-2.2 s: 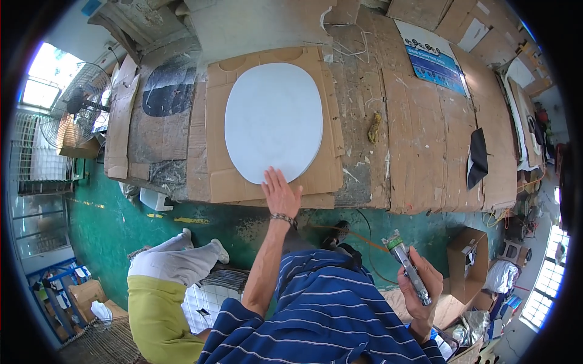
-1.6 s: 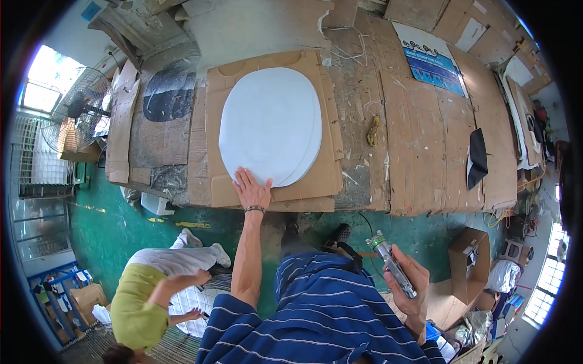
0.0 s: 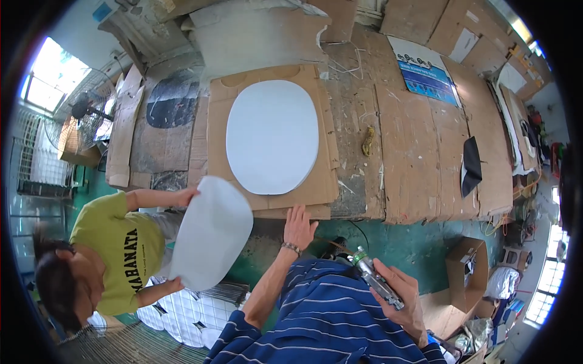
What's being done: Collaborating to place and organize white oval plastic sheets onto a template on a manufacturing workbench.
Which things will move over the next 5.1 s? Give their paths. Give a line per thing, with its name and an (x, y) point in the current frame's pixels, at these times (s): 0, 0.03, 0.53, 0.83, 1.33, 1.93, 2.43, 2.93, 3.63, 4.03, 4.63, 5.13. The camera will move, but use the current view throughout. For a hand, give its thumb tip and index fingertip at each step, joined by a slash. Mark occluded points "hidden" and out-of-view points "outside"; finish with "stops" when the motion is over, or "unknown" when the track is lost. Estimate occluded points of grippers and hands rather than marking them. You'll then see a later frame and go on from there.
metal spray gun with green collar: (375, 279) (374, 278) (398, 258) (374, 275) (391, 267) (400, 268) (392, 263) (389, 266) (377, 270) (401, 251) (386, 254) (396, 264)
left hand: (314, 222)/(305, 212) (315, 227)/(308, 218) (303, 227)/(299, 221) (301, 227)/(296, 220) (301, 227)/(298, 220) (301, 196)/(283, 177) (282, 194)/(264, 177) (300, 199)/(281, 179) (315, 215)/(308, 198) (295, 221)/(288, 215) (295, 222)/(288, 218) (299, 221)/(292, 214)
right hand: (375, 290)/(377, 259) (373, 290)/(374, 258) (391, 267)/(399, 236) (375, 285)/(373, 253) (387, 277)/(391, 248) (394, 275)/(401, 247) (388, 272)/(393, 242) (383, 276)/(388, 246) (378, 280)/(378, 249) (392, 260)/(399, 227) (378, 266)/(381, 233) (387, 273)/(396, 241)

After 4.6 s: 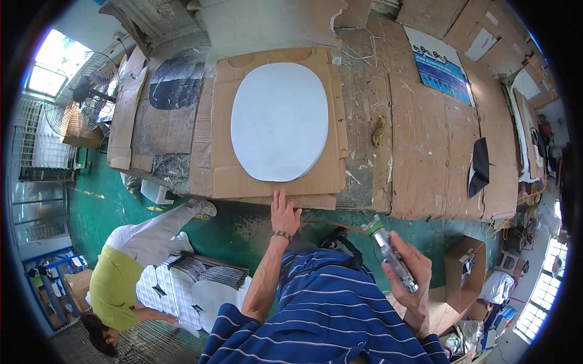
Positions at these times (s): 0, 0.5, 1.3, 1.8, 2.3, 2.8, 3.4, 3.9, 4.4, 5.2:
metal spray gun with green collar: (393, 257) (401, 268) (395, 268) (391, 273) (389, 272) (389, 272) (378, 276) (398, 258) (385, 263) (393, 280)
left hand: (299, 210)/(292, 205) (303, 209)/(296, 202) (291, 181)/(268, 166) (322, 193)/(307, 171) (322, 193)/(308, 185) (322, 193)/(309, 186) (320, 197)/(313, 192) (301, 222)/(296, 219) (305, 218)/(300, 216) (311, 216)/(307, 214)
right hand: (382, 268)/(389, 235) (391, 276)/(403, 244) (389, 279)/(399, 250) (386, 283)/(394, 253) (383, 281)/(391, 251) (382, 282)/(392, 251) (378, 288)/(379, 253) (388, 263)/(400, 234) (379, 273)/(386, 239) (392, 284)/(398, 253)

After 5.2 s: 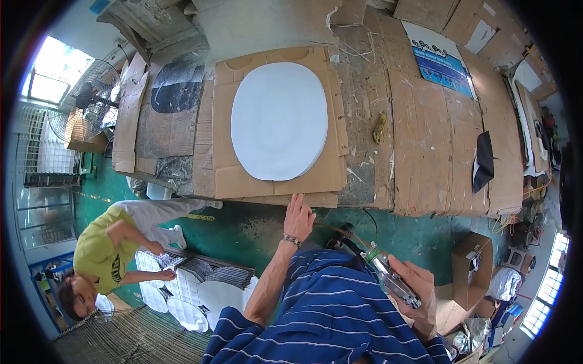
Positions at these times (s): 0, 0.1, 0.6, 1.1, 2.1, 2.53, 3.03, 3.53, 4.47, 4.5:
metal spray gun with green collar: (393, 278) (400, 267) (402, 268) (395, 268) (404, 258) (377, 273) (392, 275) (405, 278) (394, 273) (394, 273)
left hand: (314, 214)/(309, 212) (316, 209)/(312, 206) (317, 179)/(296, 157) (317, 190)/(298, 167) (323, 201)/(312, 194) (313, 225)/(307, 225) (313, 221)/(307, 222) (318, 198)/(312, 187) (305, 190)/(283, 170) (309, 192)/(289, 170)
right hand: (392, 282)/(397, 250) (390, 283)/(396, 251) (394, 274)/(405, 245) (388, 277)/(398, 246) (393, 264)/(406, 235) (374, 283)/(375, 250) (389, 281)/(395, 251) (397, 284)/(407, 254) (388, 282)/(398, 253) (388, 282)/(398, 253)

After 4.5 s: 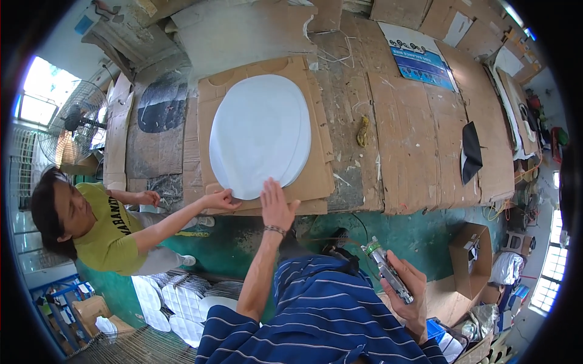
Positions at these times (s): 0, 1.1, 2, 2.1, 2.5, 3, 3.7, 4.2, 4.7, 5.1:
metal spray gun with green collar: (387, 271) (387, 254) (392, 257) (384, 269) (394, 270) (396, 275) (381, 269) (390, 272) (400, 268) (381, 271)
left hand: (297, 201)/(275, 181) (300, 229)/(293, 224) (301, 229)/(294, 226) (301, 228)/(294, 225) (310, 210)/(303, 204) (299, 189)/(281, 170) (299, 197)/(285, 174) (316, 196)/(299, 175) (315, 196)/(301, 180) (314, 201)/(305, 186)
right hand: (382, 281)/(389, 252) (377, 260)/(385, 229) (384, 264)/(391, 236) (380, 279)/(383, 249) (385, 279)/(394, 249) (391, 280)/(398, 253) (379, 281)/(382, 250) (384, 282)/(388, 253) (394, 278)/(399, 249) (377, 283)/(380, 250)

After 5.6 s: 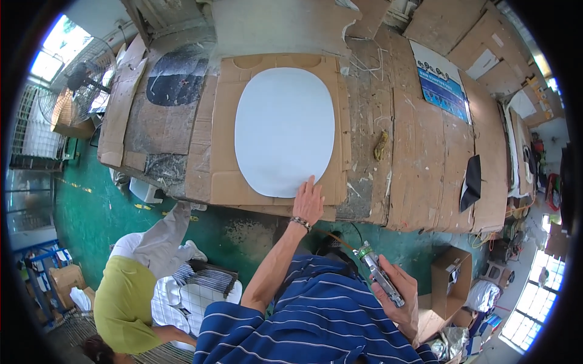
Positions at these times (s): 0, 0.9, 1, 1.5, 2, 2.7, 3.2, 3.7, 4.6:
metal spray gun with green collar: (382, 276) (406, 283) (393, 286) (406, 273) (418, 277) (412, 271) (396, 274) (412, 254) (401, 268)
left hand: (322, 198)/(319, 187) (292, 237)/(292, 232) (295, 234)/(295, 229) (300, 232)/(300, 226) (318, 222)/(318, 216) (330, 199)/(325, 178) (317, 208)/(307, 187) (297, 232)/(293, 223) (300, 231)/(296, 222)
right hand: (374, 286)/(381, 257) (400, 291)/(407, 264) (389, 295)/(394, 267) (402, 278)/(412, 252) (409, 285)/(421, 259) (403, 280)/(415, 253) (390, 283)/(398, 253) (403, 261)/(413, 232) (397, 274)/(404, 247)

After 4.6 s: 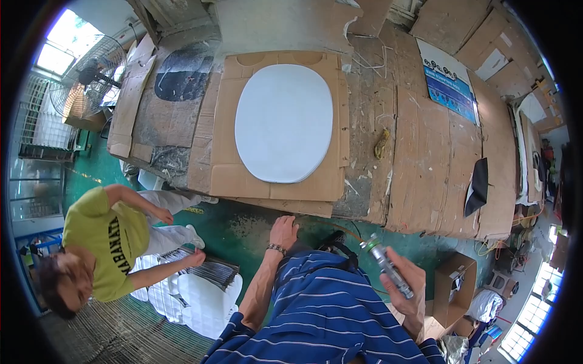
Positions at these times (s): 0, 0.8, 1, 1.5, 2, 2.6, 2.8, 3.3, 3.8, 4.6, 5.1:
metal spray gun with green collar: (388, 268) (399, 272) (398, 268) (395, 267) (393, 270) (382, 264) (399, 265) (392, 261) (394, 270) (411, 286) (408, 286)
left hand: (297, 226)/(293, 217) (321, 206)/(320, 194) (328, 199)/(326, 186) (326, 199)/(324, 183) (322, 192)/(316, 173) (300, 219)/(297, 210) (298, 221)/(295, 212) (297, 221)/(294, 213) (296, 224)/(294, 215) (325, 195)/(323, 177) (335, 197)/(332, 181)
right hand: (383, 274)/(391, 245) (390, 279)/(402, 251) (389, 276)/(402, 249) (385, 278)/(399, 247) (387, 281)/(398, 250) (372, 273)/(383, 240) (387, 274)/(400, 245) (380, 269)/(392, 236) (381, 282)/(393, 251) (402, 291)/(414, 266) (398, 295)/(412, 268)

